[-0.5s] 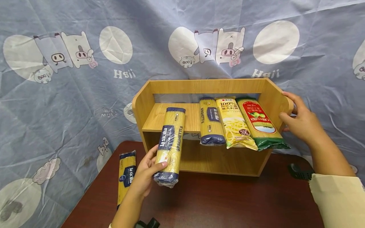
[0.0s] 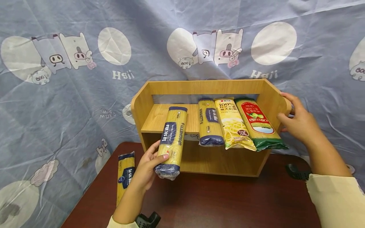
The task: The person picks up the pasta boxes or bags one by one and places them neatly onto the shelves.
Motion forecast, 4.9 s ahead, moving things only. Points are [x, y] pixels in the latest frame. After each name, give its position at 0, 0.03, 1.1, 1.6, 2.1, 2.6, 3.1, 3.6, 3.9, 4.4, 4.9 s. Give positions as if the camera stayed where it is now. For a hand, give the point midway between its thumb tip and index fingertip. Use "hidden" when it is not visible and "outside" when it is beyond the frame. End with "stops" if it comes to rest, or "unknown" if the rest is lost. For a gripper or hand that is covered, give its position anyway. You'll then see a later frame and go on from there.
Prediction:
yellow and blue spaghetti pack: [173, 139] [173, 139] [178, 129] [177, 130] [177, 129] [179, 129] [183, 126] [187, 123] stops
left hand: [169, 148] [170, 147] [175, 135] [170, 141] [173, 148] [175, 146] [180, 141] [186, 136] [188, 134] [189, 134] [185, 138]

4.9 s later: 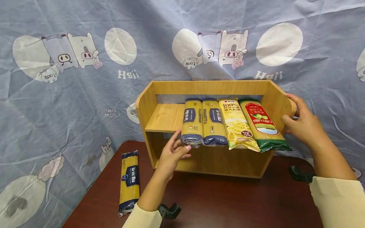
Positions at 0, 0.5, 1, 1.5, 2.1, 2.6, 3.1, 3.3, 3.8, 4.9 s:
left hand: [189, 138] [180, 146] [170, 153] [161, 158] [144, 167] [133, 178] [129, 184] [129, 186] [128, 189] [131, 190]

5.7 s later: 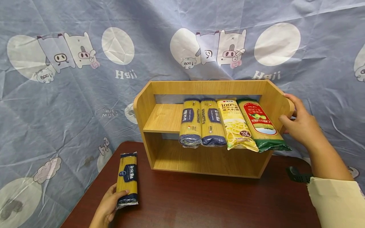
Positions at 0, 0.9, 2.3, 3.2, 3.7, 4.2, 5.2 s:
la sicilia spaghetti bag with dark navy label: [128, 176] [127, 168] [127, 151] [124, 144] [126, 141] [134, 141] [155, 147]
left hand: [129, 186] [128, 178] [129, 165] [127, 161] [129, 159] [136, 160] [152, 162]

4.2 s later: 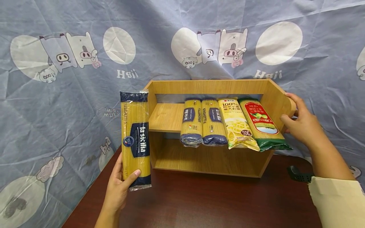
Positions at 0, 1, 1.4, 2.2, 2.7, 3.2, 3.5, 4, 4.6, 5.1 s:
la sicilia spaghetti bag with dark navy label: [136, 141] [156, 146] [161, 146] [164, 137] [166, 133] [166, 133] [166, 133] [166, 132] [168, 129] [171, 125]
left hand: [137, 159] [153, 162] [157, 157] [161, 147] [162, 140] [159, 146] [159, 150] [161, 153] [164, 148] [167, 142]

